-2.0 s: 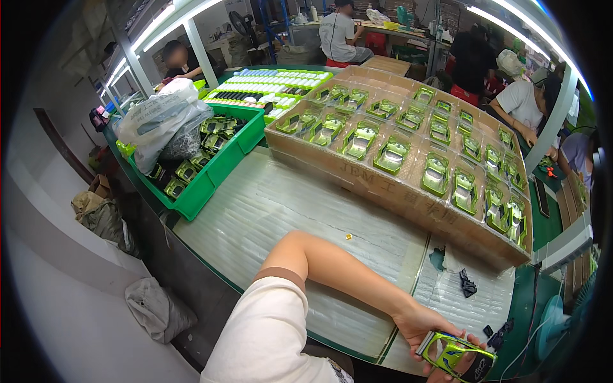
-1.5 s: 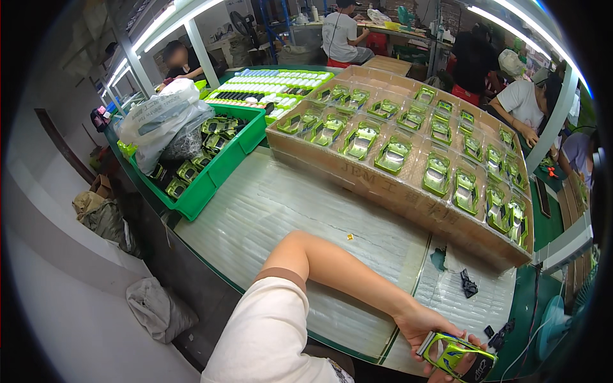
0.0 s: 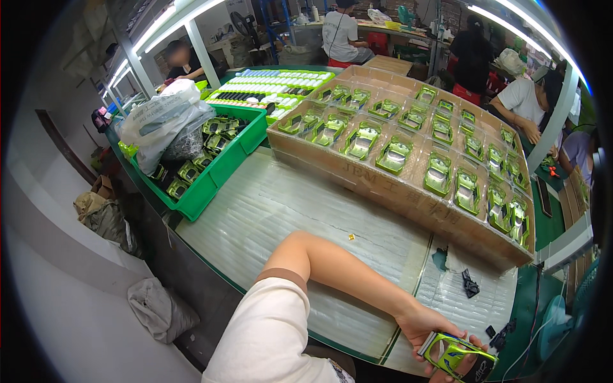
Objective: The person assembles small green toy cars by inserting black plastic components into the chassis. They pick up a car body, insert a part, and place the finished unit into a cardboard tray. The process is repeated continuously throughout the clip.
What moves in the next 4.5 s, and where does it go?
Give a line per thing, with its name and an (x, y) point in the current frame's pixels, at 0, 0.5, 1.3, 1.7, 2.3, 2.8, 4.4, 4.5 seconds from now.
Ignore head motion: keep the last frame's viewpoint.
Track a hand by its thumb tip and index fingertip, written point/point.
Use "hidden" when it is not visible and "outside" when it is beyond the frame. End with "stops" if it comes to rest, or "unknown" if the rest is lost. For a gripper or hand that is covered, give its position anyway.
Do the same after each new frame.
green toy car body: (459, 357) (458, 358) (458, 357) (467, 353) (517, 187) (488, 124) (492, 128) (492, 128)
green toy car body: (467, 116) (467, 116) (467, 116) (467, 116) (467, 116) (467, 116) (452, 362) (455, 361)
left hand: (465, 331)/(454, 359) (463, 332)/(453, 360) (463, 332)/(452, 361) (467, 329)/(457, 353) (503, 180)/(498, 196) (498, 117)/(484, 117) (473, 316)/(471, 315) (470, 310)/(474, 302)
right hand: (448, 375)/(489, 344) (443, 377)/(485, 344) (439, 377)/(462, 340) (454, 358)/(480, 337) (453, 360)/(442, 366) (460, 356)/(441, 365) outside/(493, 345) outside/(494, 345)

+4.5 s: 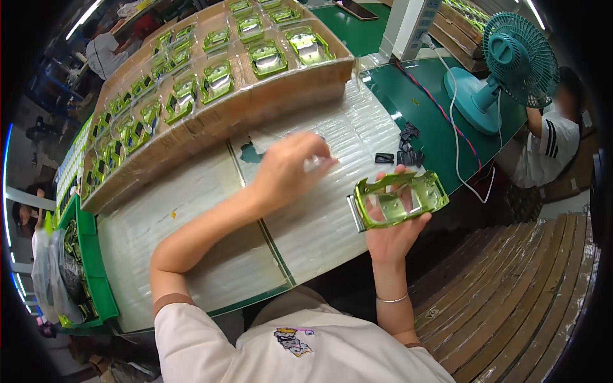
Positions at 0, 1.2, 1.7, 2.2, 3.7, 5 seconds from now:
green toy car body: (399, 200) (359, 209) (358, 225) (358, 234) (393, 204) (389, 229)
small black plastic insert: hidden (340, 224) (333, 242) (334, 252) hidden hidden
left hand: (330, 165)/(324, 155) (327, 224)/(332, 213) (312, 244)/(322, 238) (312, 252)/(326, 247) (336, 252)/(344, 247) (344, 257)/(355, 228)
right hand: (426, 221)/(404, 168) (321, 242)/(361, 206) (327, 255)/(352, 216) (322, 256)/(346, 219) (346, 252)/(371, 184) (341, 221)/(365, 221)

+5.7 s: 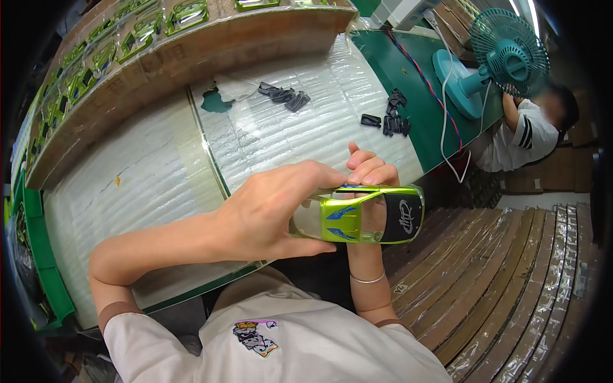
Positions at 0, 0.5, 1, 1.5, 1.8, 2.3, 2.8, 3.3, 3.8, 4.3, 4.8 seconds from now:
green toy car body: (356, 214) (349, 227) (354, 228) (352, 235) (353, 230) (353, 225) (355, 228) (353, 226) (358, 204) (350, 169) (318, 192)
left hand: (325, 248)/(340, 182) (322, 246)/(336, 198) (323, 249)/(340, 198) (318, 257)/(339, 208) (319, 251)/(339, 200) (327, 248)/(342, 196) (330, 250)/(342, 198) (328, 248)/(339, 196) (328, 230)/(334, 171) (318, 197)/(323, 145) (287, 112)/(282, 96)
right hand: (357, 190)/(362, 182) (320, 213)/(355, 201) (337, 214)/(359, 201) (342, 216)/(358, 216) (345, 214)/(358, 207) (324, 213)/(357, 196) (319, 217)/(355, 201) (320, 215)/(353, 197) (341, 198)/(367, 150) (341, 192)/(362, 136) (301, 234)/(329, 163)

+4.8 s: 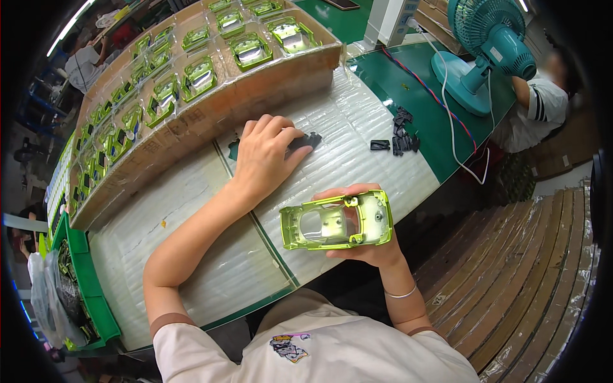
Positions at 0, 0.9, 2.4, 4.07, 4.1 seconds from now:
green toy car body: (336, 220) (347, 218) (336, 240) (346, 207) (346, 207)
small black plastic insert: (292, 143) (281, 107) hidden (313, 151) (313, 151)
small black plastic insert: (380, 145) (380, 145) (382, 146) (340, 193) (340, 193)
left hand: (305, 151)/(298, 138) (268, 125)/(270, 119) (374, 154)/(378, 145) (330, 194)/(317, 193) (330, 193)/(318, 191)
right hand: (326, 257)/(342, 194) (335, 257)/(367, 201) (326, 278)/(338, 210) (325, 238)/(349, 184) (324, 239)/(349, 184)

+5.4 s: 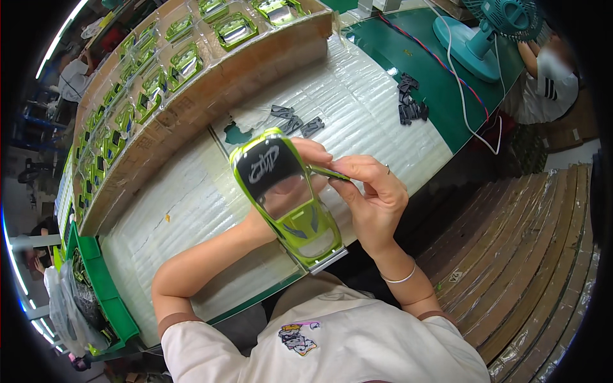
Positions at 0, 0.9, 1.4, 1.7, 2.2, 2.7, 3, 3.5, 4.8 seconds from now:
green toy car body: (287, 199) (292, 199) (296, 198) (298, 199) (304, 195) (346, 173) (350, 169) (339, 176) (338, 179)
small black plastic insert: (329, 174) (329, 172) (330, 171) (334, 175) (341, 172) (333, 163) (329, 157) stops
left hand: (322, 178)/(325, 162) (317, 171)/(322, 160) (320, 175)/(322, 162) (326, 181)/(328, 167) (328, 178)/(330, 163) (325, 176)/(311, 123) (323, 167)/(318, 150) (320, 164)/(311, 152) (322, 160)/(316, 153)
right hand: (327, 181)/(337, 167) (323, 182)/(339, 169) (325, 179)/(337, 165) (331, 182)/(341, 176) (329, 180)/(342, 167) (318, 215)/(330, 133) (331, 209)/(332, 130) (325, 219)/(333, 139) (304, 211)/(336, 148)

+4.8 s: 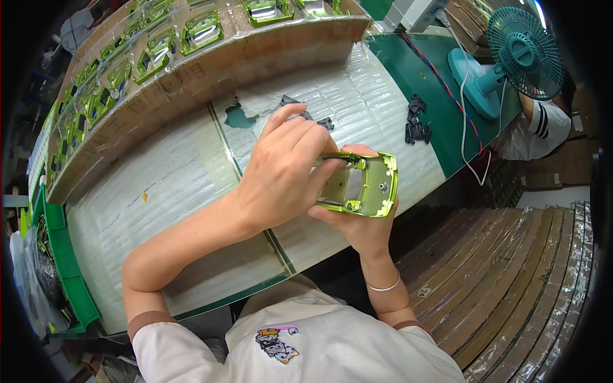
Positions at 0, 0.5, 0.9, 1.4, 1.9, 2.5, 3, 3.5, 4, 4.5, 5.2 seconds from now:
green toy car body: (345, 184) (292, 150) (295, 167) (301, 166) (305, 187) (335, 160) (294, 49) outside outside outside outside
green toy car body: hidden outside outside outside outside outside outside outside outside outside (329, 47)
small black plastic insert: hidden hidden hidden hidden hidden hidden (305, 43) (247, 10) hidden hidden hidden
small black plastic insert: (341, 158) hidden hidden hidden hidden hidden (270, 50) hidden hidden hidden hidden
left hand: (330, 162)/(329, 154) (306, 134)/(309, 107) (309, 161)/(312, 128) (315, 155)/(317, 130) (316, 177)/(351, 130) (304, 186)/(326, 108) (290, 102)/(240, 10) (228, 44)/outside outside outside (297, 67)/(308, 24)
right hand: (304, 211)/(348, 153) (300, 205)/(348, 139) (303, 222)/(350, 175) (309, 223)/(355, 171) (327, 250)/(376, 192) (368, 222)/(377, 162) (326, 207)/(349, 148) (337, 192)/(353, 152) (337, 187)/(345, 162) (342, 192)/(347, 172) (365, 194)/(353, 128)

